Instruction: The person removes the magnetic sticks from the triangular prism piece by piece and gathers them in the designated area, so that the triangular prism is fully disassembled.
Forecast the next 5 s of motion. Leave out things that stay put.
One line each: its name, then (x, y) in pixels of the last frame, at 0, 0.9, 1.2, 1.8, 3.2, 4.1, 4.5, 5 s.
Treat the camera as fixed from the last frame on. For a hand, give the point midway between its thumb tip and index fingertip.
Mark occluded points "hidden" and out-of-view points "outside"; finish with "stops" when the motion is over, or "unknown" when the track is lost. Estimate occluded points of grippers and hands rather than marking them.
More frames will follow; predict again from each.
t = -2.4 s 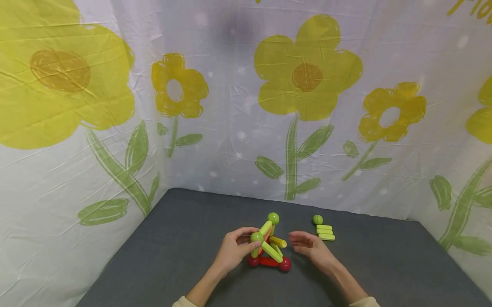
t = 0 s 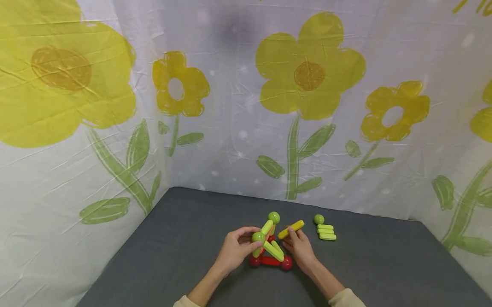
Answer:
long yellow magnetic stick: (291, 229) (308, 232) (319, 233) (329, 241) stops
right hand: (282, 225) (304, 227) (316, 228) (332, 235) (329, 243) (322, 222) (332, 210) (325, 212)

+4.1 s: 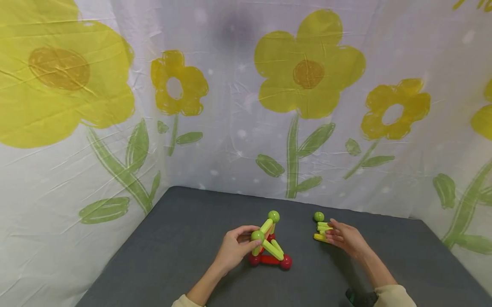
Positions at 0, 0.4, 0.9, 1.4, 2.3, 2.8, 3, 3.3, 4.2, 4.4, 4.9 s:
right hand: (322, 221) (332, 209) (325, 210) (321, 211) (322, 206) (314, 205) (310, 204) (299, 204) (265, 215) stops

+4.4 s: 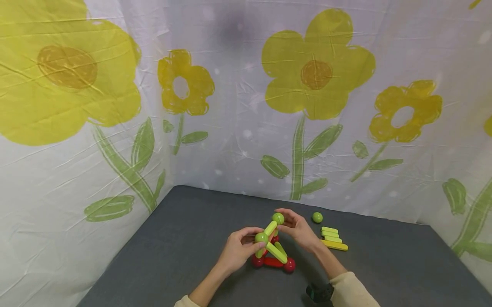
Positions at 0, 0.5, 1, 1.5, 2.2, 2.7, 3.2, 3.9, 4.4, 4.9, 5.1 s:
green magnetic ball: (278, 218) (279, 219) (281, 219) (279, 220) (284, 211) (296, 207) (314, 205) (334, 210) (334, 219) (329, 219) (329, 219)
right hand: (270, 217) (270, 218) (272, 218) (271, 219) (274, 210) (289, 204) (309, 201) (330, 207) (329, 215) (323, 215) (323, 215)

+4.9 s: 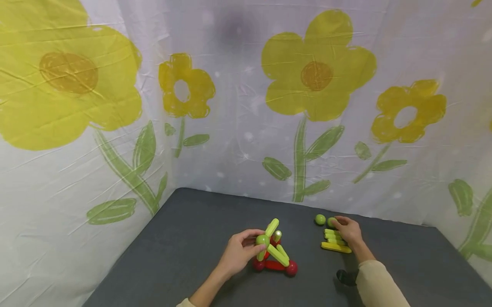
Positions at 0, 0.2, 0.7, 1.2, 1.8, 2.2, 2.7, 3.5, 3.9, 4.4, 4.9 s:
short lime green magnetic stick: (272, 228) (272, 228) (272, 228) (272, 228) (272, 228) (272, 228) (271, 227) (276, 222) (282, 223) (301, 227) (323, 238)
right hand: (326, 218) (326, 217) (333, 214) (331, 206) (301, 216) (281, 219) (267, 223) (270, 218) (277, 217) (297, 220) (318, 231)

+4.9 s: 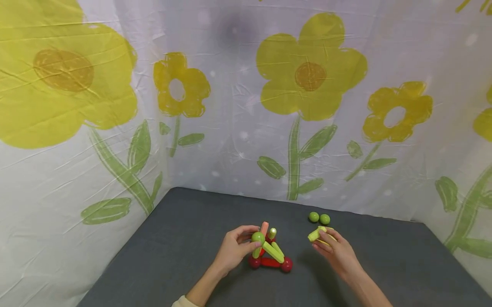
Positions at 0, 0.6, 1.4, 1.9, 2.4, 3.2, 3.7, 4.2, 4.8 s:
short lime green magnetic stick: (317, 234) (332, 250) stops
right hand: (312, 227) (329, 246) (331, 251) (330, 251) (329, 241) (294, 228) (278, 228) (268, 228) (263, 228)

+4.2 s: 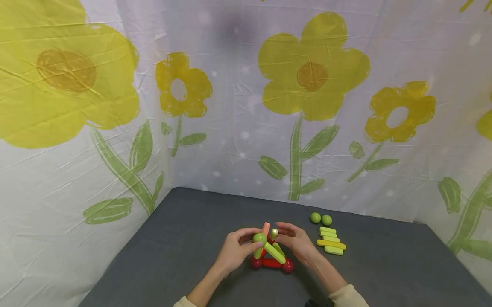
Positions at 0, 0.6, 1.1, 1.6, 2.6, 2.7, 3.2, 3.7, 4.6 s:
short lime green magnetic stick: (274, 233) (274, 231) (279, 228) (279, 227) (291, 229) (294, 229) (310, 234) (322, 242) (333, 256)
right hand: (270, 228) (265, 229) (270, 224) (271, 224) (284, 224) (287, 224) (305, 228) (318, 235) (330, 253)

